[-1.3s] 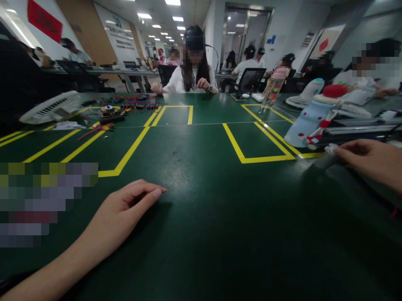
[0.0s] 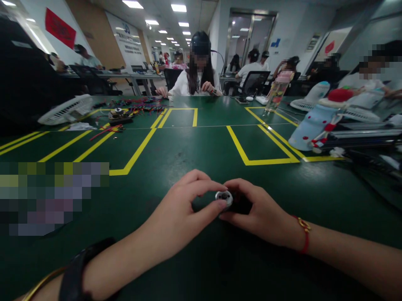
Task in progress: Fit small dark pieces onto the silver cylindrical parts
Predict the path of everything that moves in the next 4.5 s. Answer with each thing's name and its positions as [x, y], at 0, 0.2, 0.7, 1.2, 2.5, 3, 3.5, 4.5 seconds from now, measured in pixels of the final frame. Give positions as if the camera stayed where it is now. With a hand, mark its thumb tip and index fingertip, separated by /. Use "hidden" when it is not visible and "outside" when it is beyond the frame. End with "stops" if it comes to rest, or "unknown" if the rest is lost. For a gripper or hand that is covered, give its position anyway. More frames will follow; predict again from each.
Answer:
silver cylindrical motor: [223, 201] [225, 201] [251, 181] [336, 161] [336, 161] [336, 161] [334, 162] [223, 201]
small dark ring: [224, 196] [223, 198] [220, 203] [218, 208] hidden hidden hidden [223, 194]
left hand: [222, 199]/[226, 193] [222, 186]/[224, 189] [218, 207]/[218, 201] [163, 184]/[165, 185] [164, 186]/[163, 188] [164, 187]/[164, 189] [164, 187]/[164, 190] [200, 193]/[203, 187]
right hand: [224, 220]/[219, 192] [227, 216]/[220, 190] [250, 190]/[250, 171] [322, 160]/[347, 140] [348, 153]/[353, 155] [348, 155]/[354, 155] [342, 158]/[352, 156] [225, 221]/[223, 189]

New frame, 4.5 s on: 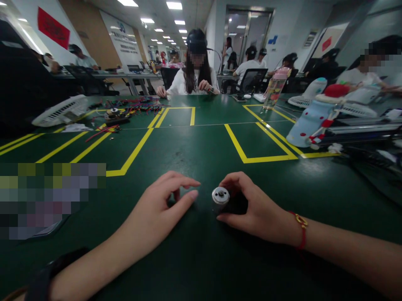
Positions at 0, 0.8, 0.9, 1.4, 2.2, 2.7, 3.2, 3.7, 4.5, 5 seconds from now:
silver cylindrical motor: [220, 200] [253, 178] [280, 165] [334, 161] [334, 161] [334, 161] [334, 161] [334, 160] [221, 201] [230, 197]
small dark ring: [220, 193] [219, 207] [218, 207] [218, 207] hidden hidden hidden hidden [223, 194] [220, 200]
left hand: [196, 193]/[200, 186] [218, 207]/[221, 201] [210, 201]/[214, 191] [156, 188]/[157, 185] [159, 191]/[160, 188] [158, 191]/[160, 189] [159, 191]/[161, 190] [160, 193]/[161, 190] [183, 197]/[185, 188] [217, 190]/[218, 188]
right hand: [223, 220]/[220, 187] [248, 188]/[248, 171] [272, 170]/[277, 157] [306, 161]/[327, 135] [339, 148]/[343, 150] [349, 149]/[354, 151] [346, 151]/[356, 152] [336, 160]/[349, 155] [227, 220]/[222, 181] [230, 211]/[224, 184]

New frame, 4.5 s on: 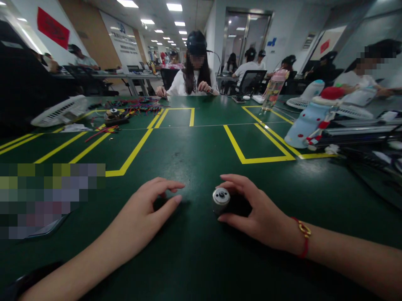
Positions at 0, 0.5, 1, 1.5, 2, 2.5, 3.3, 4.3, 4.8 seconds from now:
silver cylindrical motor: [220, 201] [229, 197] [290, 162] [333, 160] [333, 160] [333, 160] [330, 160] [225, 197] [238, 188]
small dark ring: [222, 194] [219, 200] [217, 205] stops
left hand: [182, 197]/[185, 188] [216, 190]/[217, 188] [189, 190]/[191, 185] [160, 185]/[160, 181] [160, 188]/[160, 187] [158, 188]/[159, 186] [159, 189]/[160, 187] [225, 192]/[229, 191] [218, 206]/[220, 204]
right hand: [226, 219]/[221, 181] [229, 211]/[223, 184] [283, 167]/[289, 155] [273, 180]/[275, 161] [307, 151]/[305, 146] [343, 150]/[347, 151] [330, 160]/[342, 153] [223, 214]/[220, 184] [237, 197]/[234, 178]

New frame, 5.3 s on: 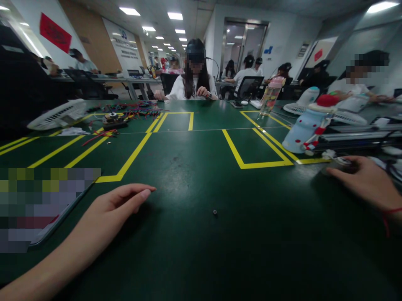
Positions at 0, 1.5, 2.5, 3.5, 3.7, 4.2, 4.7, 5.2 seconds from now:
left hand: [149, 191]/[151, 189] [156, 196]/[157, 197] stops
right hand: [327, 168]/[340, 160] [345, 163]/[351, 165] [344, 165]/[350, 165] [345, 165]/[351, 166] [347, 164]/[352, 165] [349, 161]/[355, 162] stops

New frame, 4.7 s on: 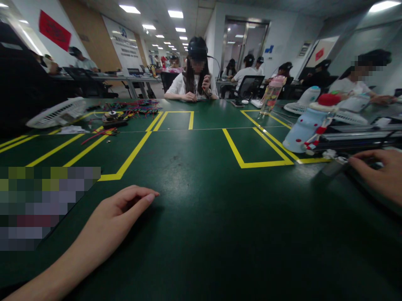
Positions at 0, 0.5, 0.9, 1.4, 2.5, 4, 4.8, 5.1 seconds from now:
silver cylindrical motor: [334, 167] [334, 167] [334, 167] [334, 167] [222, 209] [331, 167] stops
left hand: [156, 196]/[156, 197] [155, 195]/[155, 197] [156, 194]/[156, 196] [155, 195]/[156, 197] [225, 197]/[227, 200] [147, 194]/[149, 192] [150, 196]/[151, 194] [150, 196]/[151, 195]
right hand: [349, 160]/[356, 160] [349, 161]/[354, 160] [342, 158]/[353, 161] [342, 163]/[350, 162] [221, 233]/[219, 196] [258, 181]/[254, 177] [344, 157]/[347, 158] [341, 157]/[347, 159]

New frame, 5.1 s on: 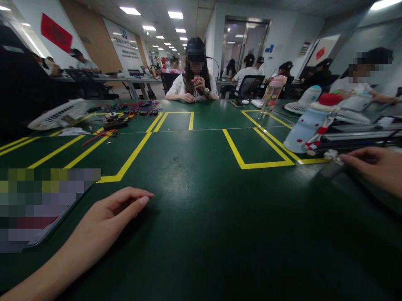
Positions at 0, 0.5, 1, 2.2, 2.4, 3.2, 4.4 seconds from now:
silver cylindrical motor: [332, 167] [289, 170] [216, 213] [335, 170] [335, 170] [335, 170] [291, 170]
small dark ring: hidden hidden [217, 207] [215, 218] [215, 218] hidden hidden
left hand: [150, 198]/[151, 197] [151, 198]/[153, 198] [193, 209]/[197, 200] [147, 182]/[151, 179] [149, 184]/[152, 182] [145, 181]/[154, 186] [145, 183]/[156, 187]
right hand: [343, 157]/[349, 159] [290, 175]/[295, 162] [219, 235]/[218, 196] [322, 168]/[344, 150] [250, 210]/[243, 187] [341, 159]/[344, 161] [296, 175]/[293, 156]

